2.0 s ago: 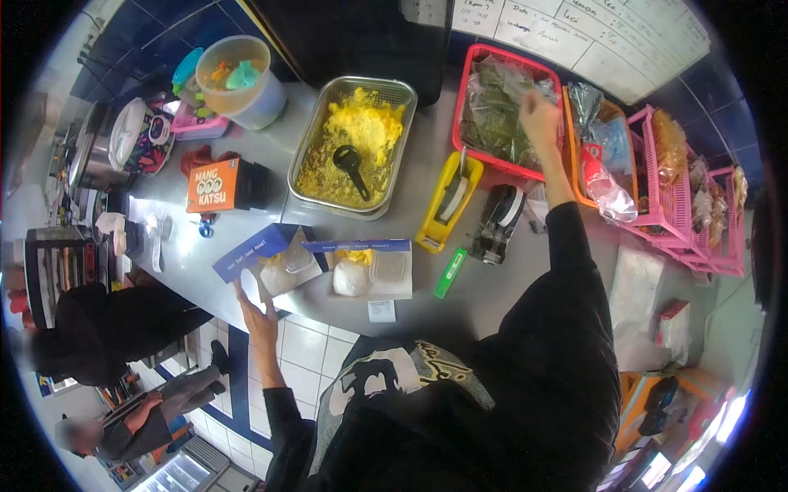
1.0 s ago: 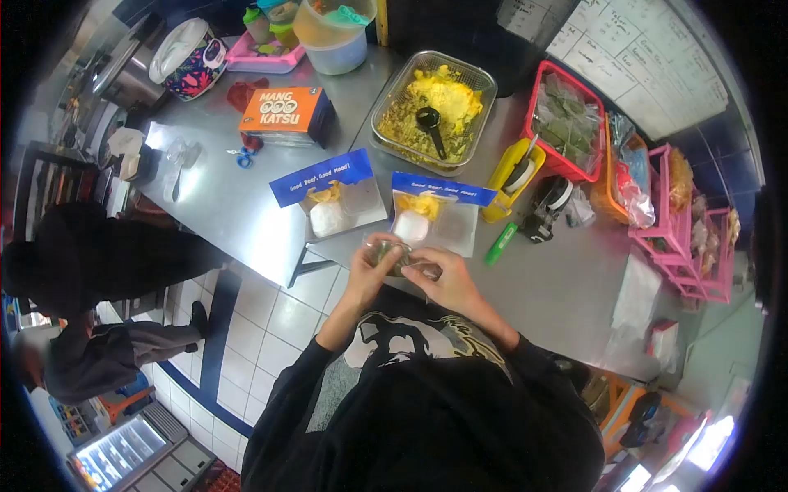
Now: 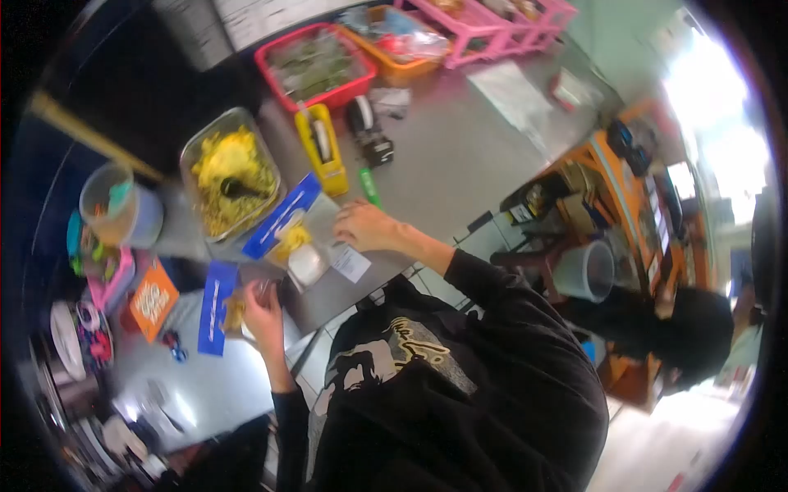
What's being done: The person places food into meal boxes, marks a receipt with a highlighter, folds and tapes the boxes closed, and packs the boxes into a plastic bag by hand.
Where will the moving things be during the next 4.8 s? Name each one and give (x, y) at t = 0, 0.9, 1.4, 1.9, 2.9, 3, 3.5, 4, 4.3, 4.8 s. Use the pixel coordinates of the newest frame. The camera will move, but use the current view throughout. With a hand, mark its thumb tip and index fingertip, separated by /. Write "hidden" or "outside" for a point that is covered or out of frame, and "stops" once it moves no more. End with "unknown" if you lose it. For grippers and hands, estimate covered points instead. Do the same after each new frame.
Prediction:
clear packet of dark sauce: hidden hidden hidden hidden (341, 233) (334, 238) (331, 243) (258, 297) (262, 287) (262, 287)
left hand: (275, 287)/(261, 281) (276, 300)/(266, 294) (348, 282)/(333, 277) (370, 287)/(362, 279) (339, 271)/(334, 263) (338, 277)/(336, 266) (331, 283)/(326, 268) (287, 317)/(276, 314) (288, 308)/(275, 299) (319, 301)/(305, 289)
right hand: (347, 239)/(340, 236) (527, 19)/(521, 9) (507, 13)/(502, 11) (520, 10)/(518, 7) (344, 216)/(343, 211) (335, 223)/(335, 218) (335, 221)/(333, 218) (270, 298)/(262, 297) (273, 260)/(266, 252) (378, 197)/(384, 187)

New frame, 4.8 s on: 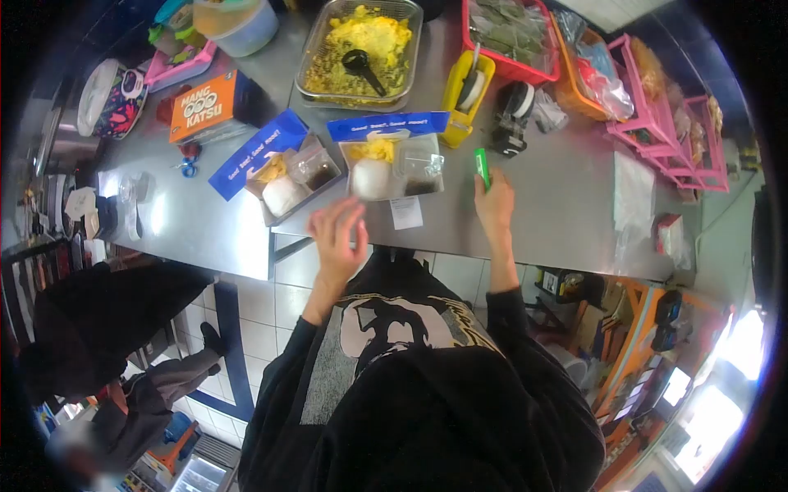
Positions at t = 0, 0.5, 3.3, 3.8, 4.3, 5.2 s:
green highlighter: (483, 169) (473, 259) hidden hidden hidden (503, 333)
green highlighter cap: hidden (452, 264) hidden hidden hidden (372, 239)
left hand: (358, 223)/(358, 204) (453, 277)/(457, 260) unknown
right hand: (476, 178)/(488, 175) (467, 261)/(473, 251) unknown

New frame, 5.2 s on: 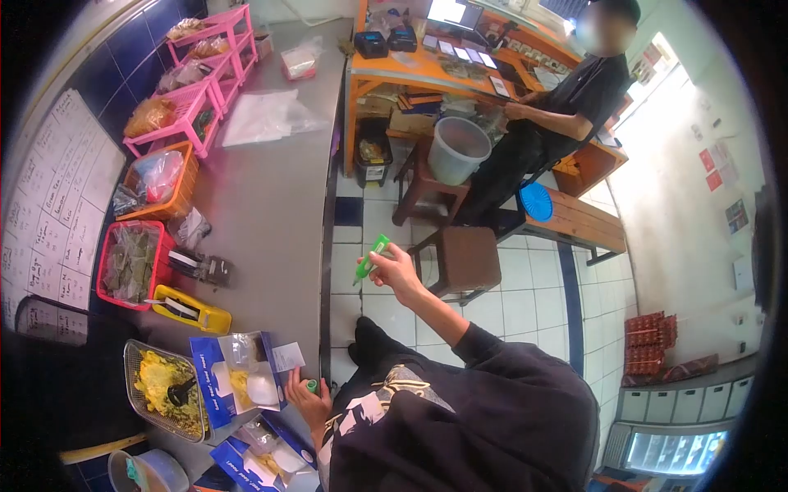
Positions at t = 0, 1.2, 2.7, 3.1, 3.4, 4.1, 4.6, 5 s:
green highlighter: (372, 258) (355, 273) (287, 339) (292, 338) (290, 352) (291, 350) (291, 347) (291, 344)
right hand: (370, 252)/(371, 251) (352, 268)/(354, 265) (281, 351)/(275, 339) (286, 351)/(282, 344) (285, 364)/(281, 357) (285, 360)/(282, 354) stops

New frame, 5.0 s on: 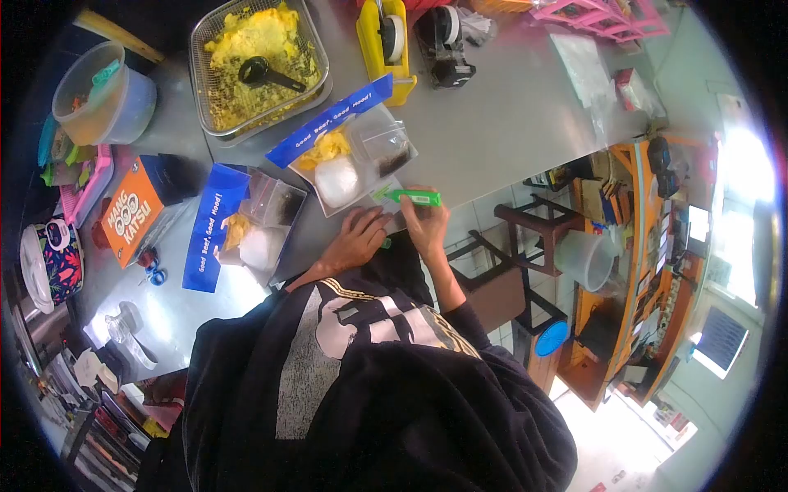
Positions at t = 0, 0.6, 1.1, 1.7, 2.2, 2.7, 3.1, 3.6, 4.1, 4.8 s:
blue cardboard meal box: (347, 148) (347, 148) (347, 148) (347, 148) (347, 148) (346, 151) (382, 163) (385, 163) (383, 152) (386, 152)
green highlighter: (415, 197) (409, 204) (421, 198) (434, 185) (511, 62) (465, 11) stops
green highlighter cap: (387, 242) (386, 243) (384, 242) (388, 205) hidden hidden hidden hidden hidden hidden
white paper receipt: (389, 202) (388, 199) (388, 200) (412, 198) stops
clear packet of dark sauce: (388, 149) (388, 149) (388, 149) (388, 149) (388, 149) (388, 149) (414, 154) (418, 158) (421, 158) (427, 159)
left hand: (378, 239)/(379, 231) (377, 240)/(380, 231) (377, 239)/(377, 232) (394, 217)/(381, 200) (480, 157)/(463, 129) (326, 200)/(311, 202) (357, 213)/(342, 200) (353, 204)/(328, 199) (355, 147)/(311, 178) (323, 187)/(286, 158)
right hand: (402, 198)/(408, 192) (400, 204)/(405, 197) (408, 200)/(413, 194) (427, 193)/(426, 178) (505, 71)/(503, 60) (445, 72)/(447, 63) (427, 147)/(431, 139) (417, 136)/(431, 117) (387, 120)/(420, 72) (442, 99)/(421, 69)

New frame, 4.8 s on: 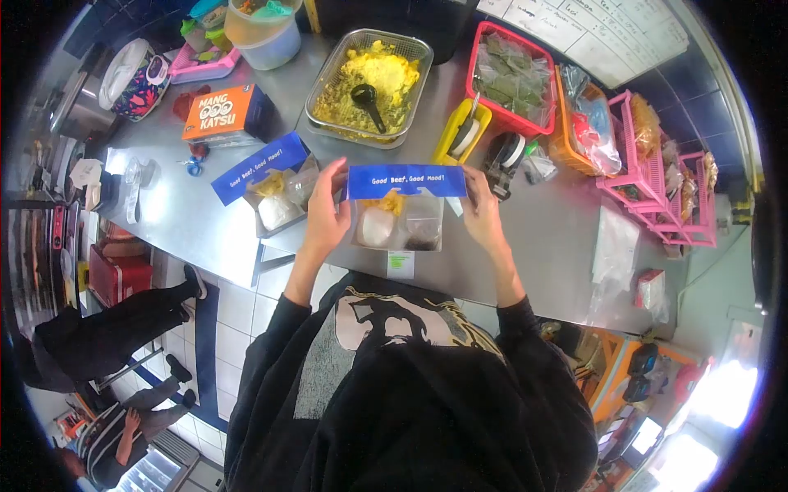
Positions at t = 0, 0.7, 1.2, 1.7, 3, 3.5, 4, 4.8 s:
blue cardboard meal box: (401, 209) (398, 224) (402, 222) (379, 228) (400, 204) (400, 206) stops
white paper receipt: (400, 263) (400, 263) (400, 263) (400, 263) (400, 263) (400, 263) (377, 262) (375, 259)
left hand: (345, 199)/(337, 163) (343, 247)/(354, 233) (377, 228)/(375, 197) (377, 260)/(361, 219) (389, 226)/(390, 210) (387, 229)/(389, 216) stops
right hand: (464, 199)/(462, 168) (445, 258)/(434, 249) (436, 254)/(434, 247) (425, 225)/(440, 211) (403, 230)/(408, 214) (404, 229)/(407, 213) (401, 217)/(404, 214) (399, 214)/(399, 207)

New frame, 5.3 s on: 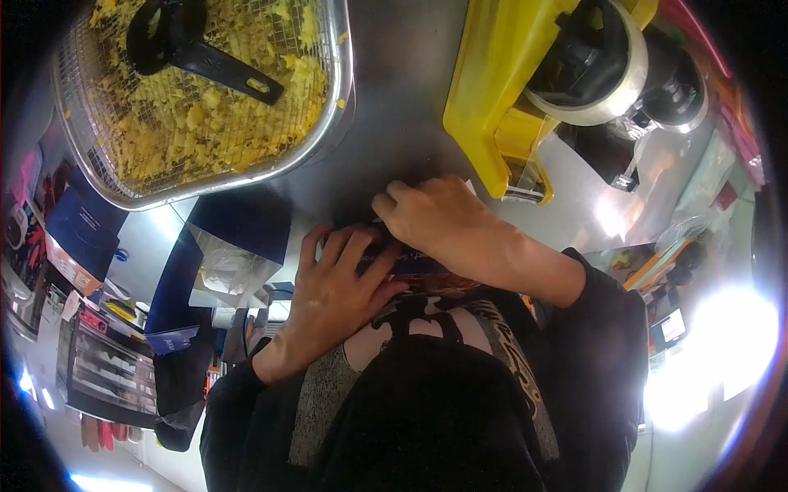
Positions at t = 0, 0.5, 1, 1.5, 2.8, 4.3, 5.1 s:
blue cardboard meal box: (415, 264) (423, 263) (423, 263) (419, 269) (429, 282) (427, 288) (379, 297)
white paper receipt: (388, 216) (389, 213) (384, 214) (384, 212) (433, 192) (431, 224) (406, 229)
left hand: (395, 286)/(391, 249) (397, 295)/(393, 257) (397, 295)/(395, 263) (399, 293)/(392, 260) (402, 263)/(403, 240) (405, 300)/(409, 310) (404, 306)/(378, 307)
right hand: (406, 220)/(395, 210) (409, 224)/(397, 204) (405, 217)/(396, 205) (418, 226)/(407, 208) (462, 231)/(468, 218) (442, 282)/(491, 235) (547, 214)/(517, 190)

